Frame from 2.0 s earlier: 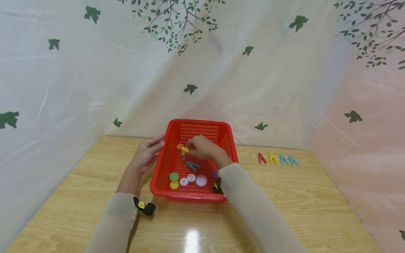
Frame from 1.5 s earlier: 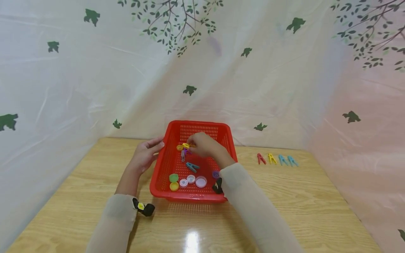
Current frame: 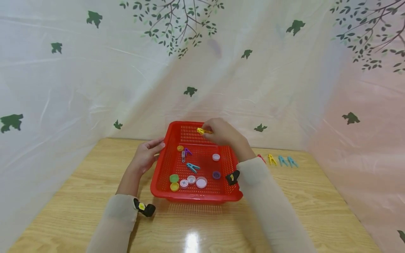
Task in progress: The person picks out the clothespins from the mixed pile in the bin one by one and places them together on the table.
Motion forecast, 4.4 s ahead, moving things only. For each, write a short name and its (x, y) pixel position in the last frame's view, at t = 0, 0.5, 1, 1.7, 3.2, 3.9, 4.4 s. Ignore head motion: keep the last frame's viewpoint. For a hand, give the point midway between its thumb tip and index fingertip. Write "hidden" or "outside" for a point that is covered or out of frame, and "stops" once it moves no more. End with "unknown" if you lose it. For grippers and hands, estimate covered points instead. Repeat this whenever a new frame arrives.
yellow clothespin: (202, 131) (213, 130) (226, 133) (244, 142) (275, 164) (290, 170) (298, 172)
right hand: (203, 134) (213, 133) (227, 136) (245, 144) (275, 166) (292, 173) (300, 174)

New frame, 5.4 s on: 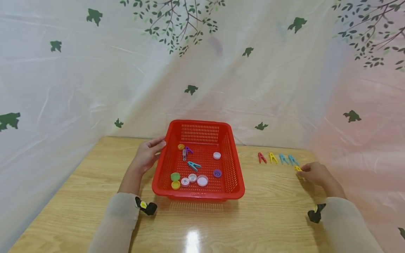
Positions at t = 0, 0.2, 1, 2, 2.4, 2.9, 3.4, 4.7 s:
right hand: (301, 172) (301, 172) (299, 165) (271, 146) (263, 142) (253, 138) (243, 137) (222, 133)

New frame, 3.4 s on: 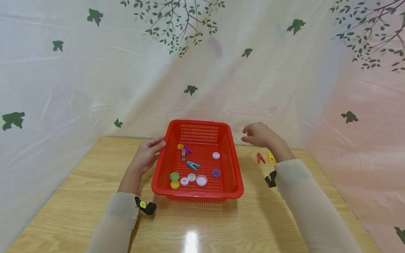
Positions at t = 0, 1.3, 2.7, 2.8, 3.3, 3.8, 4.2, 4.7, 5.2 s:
right hand: (242, 137) (221, 133) (197, 140) (196, 141) (193, 147) (191, 154) (190, 158) (190, 162) (190, 165)

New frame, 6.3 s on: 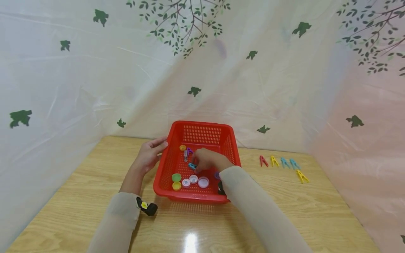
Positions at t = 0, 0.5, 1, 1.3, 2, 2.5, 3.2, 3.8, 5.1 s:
turquoise clothespin: (192, 167) (193, 166) (192, 165) (192, 165) (190, 159) (190, 153) (191, 147) (193, 140) (216, 133)
right hand: (193, 169) (192, 169) (192, 168) (192, 167) (191, 161) (190, 156) (192, 149) (193, 143) (218, 137)

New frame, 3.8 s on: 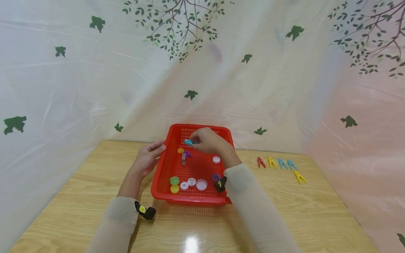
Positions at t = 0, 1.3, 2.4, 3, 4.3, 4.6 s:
turquoise clothespin: (190, 143) (213, 135) (238, 142) (249, 151) (273, 167) (277, 170)
right hand: (191, 145) (214, 139) (239, 144) (250, 153) (274, 170) (278, 171)

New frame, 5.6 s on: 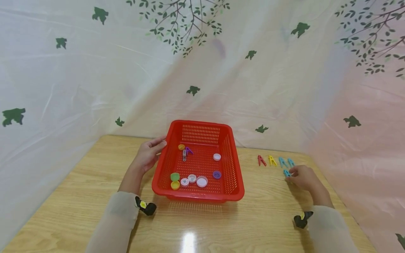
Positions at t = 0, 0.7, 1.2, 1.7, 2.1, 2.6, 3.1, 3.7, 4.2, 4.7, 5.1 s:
right hand: (289, 175) (289, 175) (290, 174) (287, 168) (281, 162) (271, 153) (258, 144) (243, 136) (233, 134) (217, 133) (205, 135)

